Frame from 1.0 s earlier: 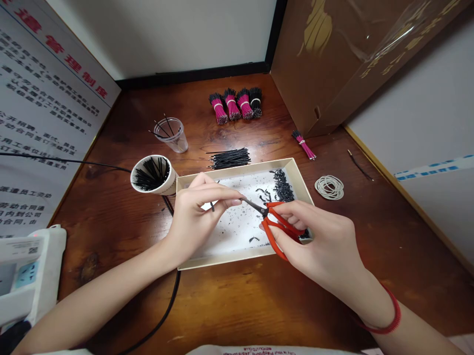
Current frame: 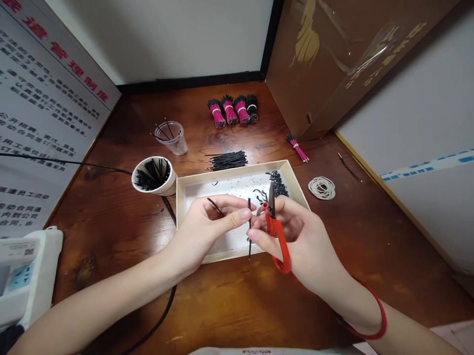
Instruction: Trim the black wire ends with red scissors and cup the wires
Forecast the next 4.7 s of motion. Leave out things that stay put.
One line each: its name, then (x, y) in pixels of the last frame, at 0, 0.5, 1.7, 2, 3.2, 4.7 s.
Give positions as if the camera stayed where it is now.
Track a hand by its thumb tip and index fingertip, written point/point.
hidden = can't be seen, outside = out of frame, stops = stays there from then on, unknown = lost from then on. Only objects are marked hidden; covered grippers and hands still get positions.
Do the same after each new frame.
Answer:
red scissors: (274, 229) (295, 208) (293, 212) (320, 196) (326, 208) (282, 223)
short black wire: (250, 228) (246, 237) (240, 244) (230, 234) (242, 152) hidden
short black wire: (216, 206) (214, 209) (218, 209) (226, 226) hidden hidden
left hand: (260, 213)/(255, 212) (260, 225)/(253, 217) (265, 227)/(247, 226) (247, 185)/(238, 208) (250, 149)/(246, 144) (161, 173)/(162, 170)
right hand: (240, 239)/(260, 225) (270, 211)/(274, 209) (269, 218)/(274, 216) (295, 196)/(297, 196) (305, 207)/(306, 203) (287, 227)/(277, 225)

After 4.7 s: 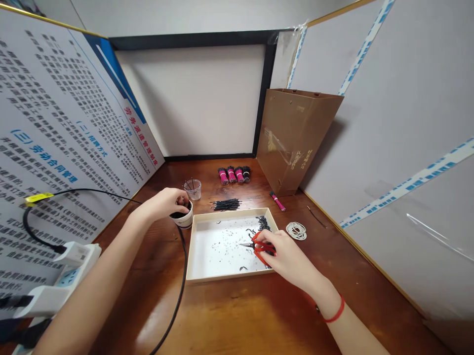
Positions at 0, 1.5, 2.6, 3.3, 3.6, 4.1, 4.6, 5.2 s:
red scissors: (258, 248) (258, 216) (256, 222) (250, 233) (255, 236) (251, 239) stops
short black wire: hidden (239, 226) (228, 217) (229, 219) stops
black wire with bent tip: hidden (241, 245) (232, 255) stops
left hand: (185, 208)/(186, 206) (235, 240)/(235, 236) (233, 216)/(235, 218) (232, 219)/(232, 222) (229, 220)/(226, 222) (229, 223)/(228, 223) (229, 223)/(227, 226) (228, 224)/(226, 227)
right hand: (262, 251)/(255, 249) (241, 217)/(253, 216) (245, 217)/(253, 217) (245, 230)/(247, 229) (251, 236)/(250, 230) (249, 240)/(247, 235) (247, 244)/(244, 239) (247, 244)/(244, 240)

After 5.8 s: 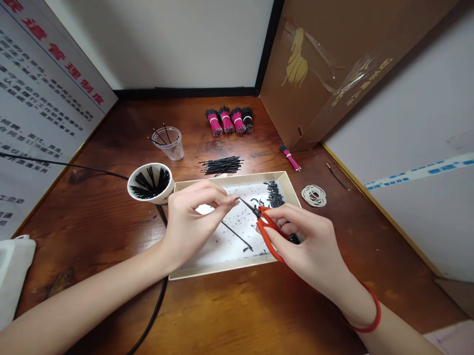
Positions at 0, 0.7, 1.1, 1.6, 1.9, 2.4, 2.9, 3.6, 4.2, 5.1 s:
left hand: (236, 201)/(234, 210) (238, 202)/(236, 210) (238, 202)/(236, 211) (238, 203)/(237, 209) (239, 202)/(237, 210) (239, 202)/(237, 210) (237, 202)/(238, 209) (237, 202)/(238, 209) (237, 202)/(237, 209) (237, 198)/(237, 199)

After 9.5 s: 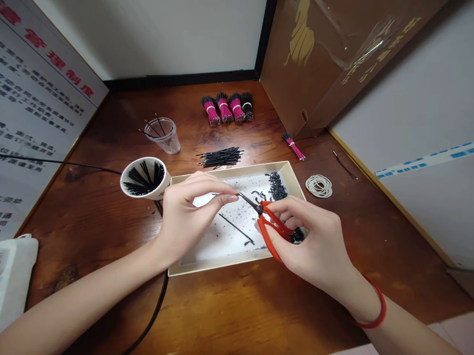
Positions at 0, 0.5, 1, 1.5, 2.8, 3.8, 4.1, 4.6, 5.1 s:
red scissors: (268, 217) (269, 217) (278, 207) (285, 208) (281, 205) (282, 207) (283, 206) (264, 217) (256, 219)
short black wire: (234, 194) (234, 194) (238, 231) (246, 220) (234, 229) (237, 225) (237, 225) (223, 211) (225, 210)
left hand: (234, 194)/(241, 198) (234, 194)/(240, 199) (254, 218)/(251, 218) (249, 210)/(252, 203) (252, 217)/(242, 215) (257, 224)/(249, 217) (255, 221)/(249, 216) (219, 212)/(222, 218) (218, 211)/(220, 220)
right hand: (266, 221)/(268, 222) (269, 219)/(268, 222) (250, 213)/(265, 203) (258, 206)/(277, 197) (257, 212)/(260, 201) (256, 213)/(260, 203) (256, 211)/(262, 204) (262, 219)/(275, 228) (253, 220)/(269, 232)

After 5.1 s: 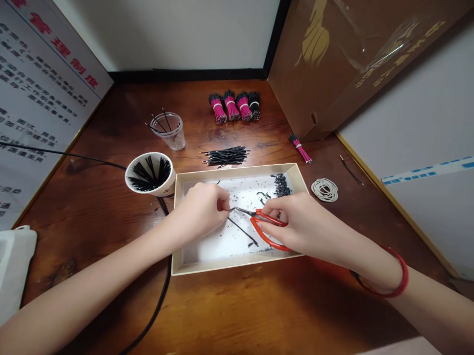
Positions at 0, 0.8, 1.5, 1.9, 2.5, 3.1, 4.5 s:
red scissors: (263, 221) (262, 222) (293, 226) (274, 227) (304, 291) stops
short black wire: (230, 210) (230, 210) (241, 205) (237, 209) (243, 224) (246, 224) (259, 213)
left hand: (223, 211)/(224, 221) (220, 211)/(223, 219) (238, 207)/(239, 209) (250, 200)/(245, 199) (257, 214)/(251, 219) (256, 213)/(253, 217) (268, 211)/(259, 208)
right hand: (259, 221)/(275, 235) (258, 223)/(277, 235) (283, 221)/(297, 231) (268, 213)/(266, 217) (254, 203)/(248, 206) (258, 208)/(254, 214) (268, 212)/(259, 223)

